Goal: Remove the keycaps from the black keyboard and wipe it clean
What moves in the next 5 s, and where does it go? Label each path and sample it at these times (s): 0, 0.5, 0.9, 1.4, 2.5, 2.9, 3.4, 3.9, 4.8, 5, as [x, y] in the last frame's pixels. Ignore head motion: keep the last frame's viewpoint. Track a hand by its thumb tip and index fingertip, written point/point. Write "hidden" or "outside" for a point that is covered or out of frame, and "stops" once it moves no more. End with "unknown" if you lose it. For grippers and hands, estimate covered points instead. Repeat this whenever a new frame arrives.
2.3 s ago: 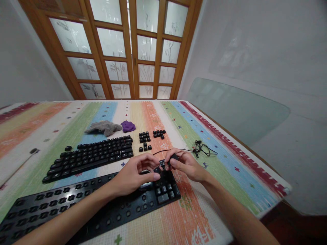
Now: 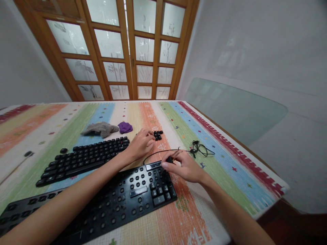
wire keycap puller: [169, 161] [162, 173] [157, 170] [163, 160] [165, 163] [167, 165] [167, 169] [164, 176] [165, 181] [168, 179]
black keycap: hidden [154, 188] [153, 185] [152, 182] [153, 138] stops
left hand: [153, 142]/[155, 142] [141, 192]/[147, 186] [144, 194]/[148, 188] [148, 192]/[150, 180] [152, 142]/[151, 144] [151, 141]/[149, 143] [149, 145]/[147, 147] [143, 193]/[146, 184] [145, 196]/[150, 193] [150, 200]/[152, 196]
right hand: [161, 165]/[162, 168] [152, 189]/[152, 187] [147, 182]/[150, 183] [154, 166]/[157, 171] [156, 169]/[156, 170] [157, 172]/[157, 172] [158, 180]/[158, 180] [153, 192]/[153, 189] [151, 199]/[155, 194] [154, 196]/[156, 193]

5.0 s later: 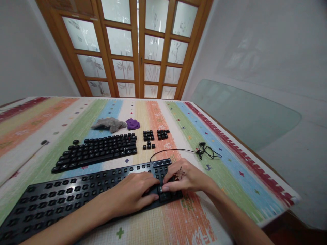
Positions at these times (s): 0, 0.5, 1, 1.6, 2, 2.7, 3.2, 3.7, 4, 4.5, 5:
wire keycap puller: [176, 176] [173, 179] [170, 183] [170, 187] [164, 165] [172, 160] [176, 160] [176, 160] [178, 162] [179, 173] [179, 175]
black keycap: hidden hidden hidden hidden [161, 187] [159, 161] [161, 140] stops
left hand: [156, 196]/[158, 191] [162, 193]/[155, 194] [160, 195]/[156, 194] [159, 198]/[155, 196] [156, 194]/[157, 189] [158, 163]/[157, 162] [159, 142]/[158, 145] [159, 142]/[156, 144] [158, 143]/[156, 146] [158, 178]/[161, 172] [158, 182]/[162, 179]
right hand: [162, 191]/[163, 189] [161, 197]/[158, 187] [161, 198]/[161, 192] [160, 207]/[161, 197] [157, 169]/[161, 176] [166, 163]/[165, 169] [169, 162]/[169, 167] [169, 163]/[170, 167] [170, 167]/[171, 171] [170, 186]/[171, 185] [173, 193]/[171, 187]

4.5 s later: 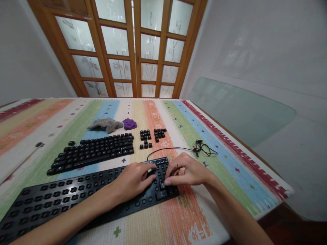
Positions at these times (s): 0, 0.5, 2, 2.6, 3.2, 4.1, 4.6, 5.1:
wire keycap puller: [175, 171] [175, 173] [168, 170] [168, 164] [168, 158] [166, 160] [167, 159] [169, 162]
black keycap: [163, 185] [163, 185] [159, 180] [159, 174] [157, 165] [156, 162] [155, 158] [159, 166]
left hand: [155, 177]/[157, 171] [155, 181]/[159, 177] [162, 188]/[159, 183] [164, 185]/[160, 177] [161, 173]/[156, 164] [161, 168]/[162, 162] [159, 164]/[158, 156] [162, 172]/[163, 171]
right hand: [165, 184]/[167, 183] [168, 191]/[167, 185] [170, 164]/[166, 169] [168, 158]/[165, 164] [170, 153]/[166, 157] [169, 158]/[163, 160] [171, 160]/[163, 159] [173, 162]/[166, 164]

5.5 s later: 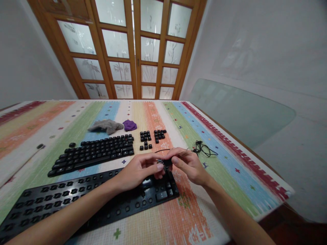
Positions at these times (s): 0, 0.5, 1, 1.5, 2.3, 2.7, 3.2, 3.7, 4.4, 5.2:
wire keycap puller: [168, 162] [175, 156] [178, 161] [179, 162] [177, 165] [177, 166] [177, 166] [177, 166] [179, 164] [174, 172]
black keycap: [160, 164] [158, 167] [156, 147] [163, 140] [162, 141] stops
left hand: [165, 168]/[169, 162] [161, 179]/[166, 162] [160, 152]/[160, 148] [164, 143]/[166, 141] [163, 146]/[164, 147] [160, 143]/[162, 143] [161, 142]/[161, 142] [159, 143]/[158, 141] [161, 146]/[158, 144] [155, 176]/[158, 173]
right hand: [173, 160]/[166, 160] [181, 153]/[174, 154] [179, 156]/[175, 160] [179, 158]/[176, 164] [177, 161]/[174, 168] [177, 163]/[172, 167] [176, 163]/[172, 167] [176, 163]/[172, 167] [171, 171]/[174, 177] [168, 186]/[170, 186]

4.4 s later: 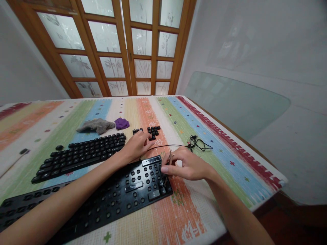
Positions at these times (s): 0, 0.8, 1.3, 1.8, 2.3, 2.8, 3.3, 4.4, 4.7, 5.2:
wire keycap puller: [169, 162] [165, 170] [160, 159] [164, 158] [162, 162] [164, 155] [166, 151] [171, 152] [173, 152] [170, 159]
black keycap: hidden hidden [161, 178] [156, 174] [152, 172] [151, 163] [153, 148] [157, 136] stops
left hand: [154, 143]/[151, 142] [147, 175]/[150, 172] [149, 175]/[149, 174] [155, 189]/[157, 173] [156, 182]/[157, 171] [154, 166]/[153, 163] [153, 151]/[154, 151] [158, 137]/[157, 137] [157, 138]/[157, 137] [149, 179]/[149, 179]
right hand: [160, 171]/[165, 176] [158, 187]/[162, 186] [153, 165]/[161, 172] [160, 156]/[162, 164] [163, 158]/[162, 163] [161, 152]/[164, 161] [159, 153]/[162, 161] [163, 155]/[169, 166] [165, 153]/[169, 165] [162, 164]/[166, 171]

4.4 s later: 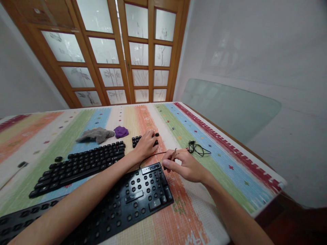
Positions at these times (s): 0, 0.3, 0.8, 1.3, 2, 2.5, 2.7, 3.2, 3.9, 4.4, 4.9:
wire keycap puller: [170, 159] [171, 159] [169, 166] [177, 187] [165, 188] [169, 173] [171, 175] [173, 173] [183, 175] stops
black keycap: [163, 199] [163, 199] [163, 199] [163, 199] [161, 200] [159, 201] [159, 196] [158, 184] [157, 150] [157, 146] [157, 146]
left hand: [157, 144]/[157, 144] [157, 145]/[156, 144] [149, 188]/[149, 187] [155, 213]/[155, 205] [156, 212]/[154, 206] [159, 210]/[157, 200] [164, 206]/[161, 196] [159, 187]/[159, 186] [159, 151]/[155, 153] stops
right hand: [162, 162]/[169, 173] [164, 161]/[168, 173] [162, 171]/[166, 179] [173, 189]/[175, 197] [159, 193]/[163, 201] [163, 173]/[167, 183] [166, 175]/[168, 186] [167, 173]/[172, 185] [177, 175]/[181, 190] [178, 176]/[182, 191] [177, 179]/[181, 194]

